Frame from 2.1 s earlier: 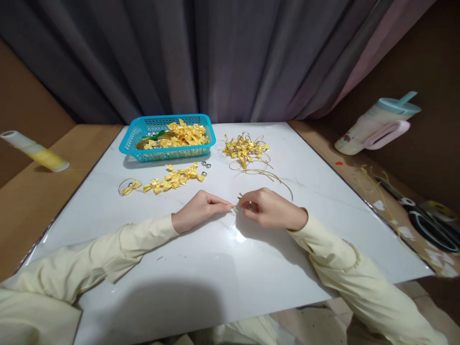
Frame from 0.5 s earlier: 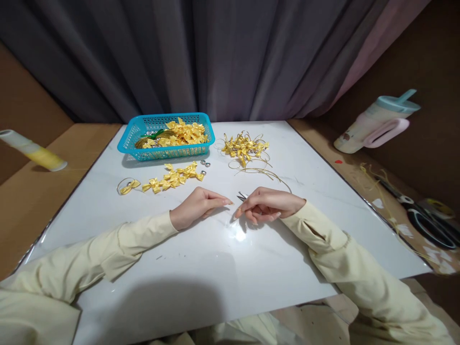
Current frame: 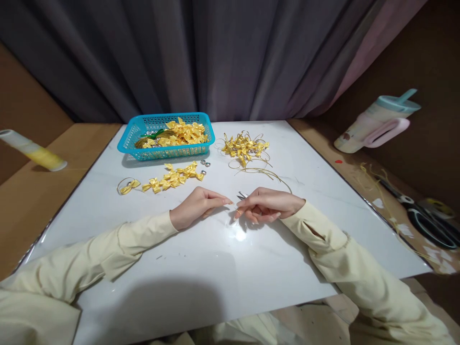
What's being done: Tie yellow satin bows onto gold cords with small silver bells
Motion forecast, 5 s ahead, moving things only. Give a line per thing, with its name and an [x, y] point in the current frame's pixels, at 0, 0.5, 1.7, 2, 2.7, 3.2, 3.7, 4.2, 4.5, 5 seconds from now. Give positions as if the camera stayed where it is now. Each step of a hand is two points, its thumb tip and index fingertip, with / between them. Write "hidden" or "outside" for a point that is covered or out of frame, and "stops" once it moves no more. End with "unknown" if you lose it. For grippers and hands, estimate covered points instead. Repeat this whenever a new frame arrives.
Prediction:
thin gold cord: [234, 209] [232, 211] [232, 211] [232, 212] [230, 210] [230, 214] [228, 218] hidden hidden hidden
left hand: [231, 202]/[234, 204] [227, 199]/[232, 201] [228, 197]/[232, 200] [227, 198]/[231, 201] [228, 200]/[231, 203] [223, 193]/[223, 199] [229, 251]/[220, 252] [232, 256]/[225, 256] [227, 252]/[221, 256] [211, 243]/[221, 239]
right hand: [238, 206]/[236, 219] [242, 215]/[234, 220] [238, 216]/[233, 220] [240, 218]/[233, 220] [236, 214]/[231, 218] [243, 225]/[237, 227] [221, 212]/[224, 233] [226, 236]/[217, 236] [220, 234]/[214, 231] [217, 193]/[214, 195]

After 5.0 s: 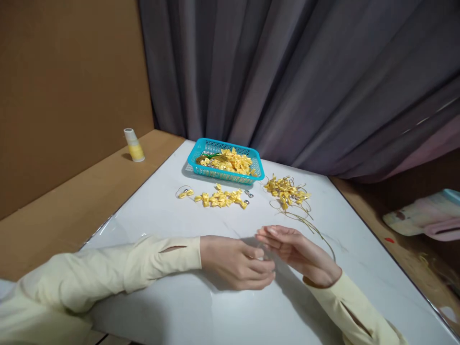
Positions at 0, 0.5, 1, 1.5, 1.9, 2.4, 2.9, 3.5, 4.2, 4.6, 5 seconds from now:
yellow satin bow: [242, 204] [243, 203] [260, 223] [266, 251] [262, 246] [261, 256] [260, 237] [264, 247] [269, 246] [266, 238] [265, 237]
thin gold cord: hidden hidden [285, 233] [273, 253] [271, 252] [270, 260] [270, 249] [270, 258] [275, 256] [276, 243] [272, 245]
left hand: [255, 279]/[259, 278] [240, 204]/[240, 203] [265, 224]/[261, 225] [273, 255]/[270, 249] [259, 244]/[254, 250] [261, 254]/[254, 260] [271, 240]/[260, 240] [268, 241]/[260, 247] [269, 243]/[258, 253] [270, 240]/[264, 249] [267, 237]/[261, 247]
right hand: [269, 229]/[263, 230] [290, 229]/[287, 225] [289, 231]/[283, 228] [276, 247]/[273, 250] [273, 243]/[272, 250] [271, 250]/[271, 257] [267, 240]/[272, 255] [267, 246]/[269, 253] [276, 246]/[277, 245] [287, 237]/[281, 231] [278, 243]/[276, 252]

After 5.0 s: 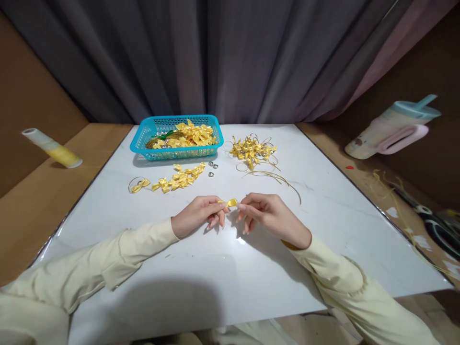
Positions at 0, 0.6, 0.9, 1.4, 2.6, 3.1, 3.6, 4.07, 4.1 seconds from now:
right hand: [236, 205]/[239, 214] [234, 213]/[239, 228] [235, 213]/[238, 228] [234, 214]/[239, 228] [234, 216]/[241, 231] [235, 217]/[239, 231] [233, 213]/[239, 227] [233, 209]/[239, 223] [233, 210]/[239, 223]

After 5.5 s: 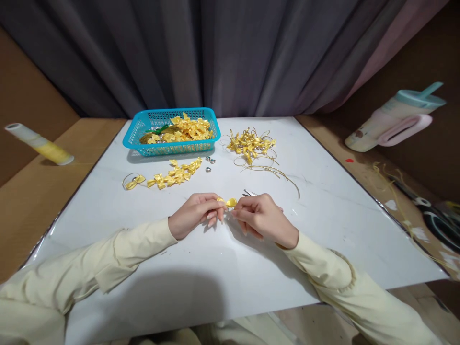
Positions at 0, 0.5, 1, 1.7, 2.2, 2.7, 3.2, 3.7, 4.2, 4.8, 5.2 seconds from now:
yellow satin bow: [226, 202] [227, 204] [227, 204] [227, 205] [226, 204] [227, 200] [226, 196] [226, 198] [225, 205] [216, 215] [216, 193]
thin gold cord: [229, 213] [229, 213] [229, 213] [229, 213] [226, 212] [226, 208] [226, 204] [227, 204] [228, 218] [217, 231] [220, 220]
left hand: [227, 203]/[222, 213] [229, 204]/[222, 213] [227, 204]/[222, 214] [230, 204]/[223, 214] [228, 205]/[221, 214] [230, 202]/[224, 208] [226, 200]/[226, 203] [225, 204]/[226, 207] [221, 202]/[223, 205] [224, 208]/[222, 217] [222, 192]/[226, 201]
right hand: [233, 213]/[241, 225] [233, 214]/[243, 226] [233, 214]/[243, 227] [233, 214]/[243, 228] [232, 212]/[236, 227] [232, 208]/[233, 221] [232, 206]/[229, 215] [236, 206]/[233, 215] [237, 197]/[231, 187] [224, 210]/[220, 189] [225, 191]/[220, 172]

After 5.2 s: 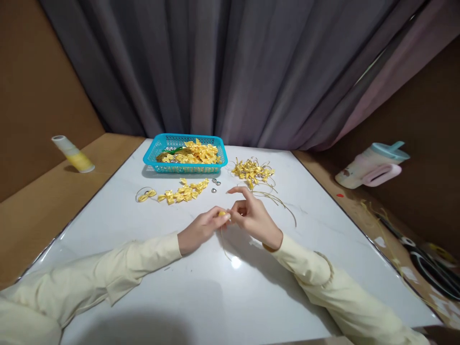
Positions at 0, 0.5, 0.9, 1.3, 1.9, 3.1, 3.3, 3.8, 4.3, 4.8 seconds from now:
yellow satin bow: [222, 214] [223, 218] [221, 213] [224, 215] [227, 218] [229, 217] [228, 216] [229, 221] stops
thin gold cord: [224, 241] [225, 241] [224, 238] [223, 238] [226, 236] [225, 239] [225, 238] [225, 236] [232, 211] [239, 203]
left hand: [228, 213]/[230, 222] [230, 222]/[231, 226] [229, 216]/[227, 223] [228, 216]/[229, 225] [231, 216]/[231, 226] [231, 217]/[234, 222] [230, 216]/[233, 221] [230, 220]/[234, 223] [234, 223]/[230, 229] [234, 223]/[230, 229]
right hand: [230, 213]/[228, 195] [230, 213]/[230, 199] [228, 208]/[231, 200] [229, 210]/[233, 200] [229, 202]/[238, 195] [221, 208]/[235, 219] [221, 207]/[234, 218] [222, 211]/[231, 225] [232, 192]/[247, 209] [246, 182]/[258, 197]

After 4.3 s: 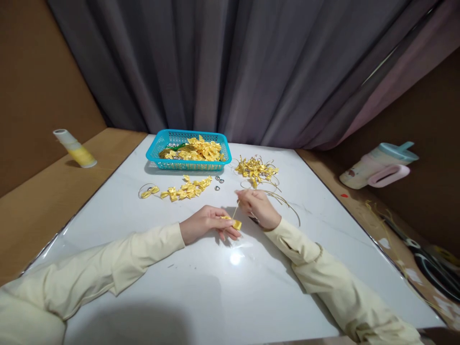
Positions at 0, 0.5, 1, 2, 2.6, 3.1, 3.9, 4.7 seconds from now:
yellow satin bow: [233, 222] [233, 221] [234, 218] [230, 207] [232, 214] [232, 215] stops
thin gold cord: [236, 209] [243, 202] [243, 203] hidden hidden hidden hidden hidden
small silver bell: [218, 178] [218, 178] [218, 178] [209, 190] stops
small silver bell: [221, 181] [221, 181] [221, 181] [220, 188] stops
left hand: [238, 222]/[234, 227] [239, 221]/[233, 228] [237, 216]/[238, 220] [230, 204]/[231, 209] [234, 210]/[232, 216] [234, 210]/[232, 217] [235, 212]/[234, 218] [237, 213]/[232, 219]
right hand: [237, 190]/[250, 207] [250, 180]/[262, 196] [246, 181]/[240, 186] [212, 185]/[216, 189] [233, 195]/[225, 197] [228, 197]/[224, 201] [220, 198]/[212, 197] [228, 180]/[233, 181]

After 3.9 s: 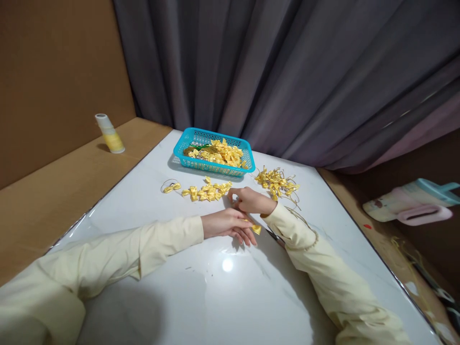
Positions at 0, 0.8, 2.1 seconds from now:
small silver bell: [235, 197] [255, 200] [260, 220]
right hand: [237, 205]/[230, 203] [256, 190]/[259, 192] [282, 235]/[276, 243]

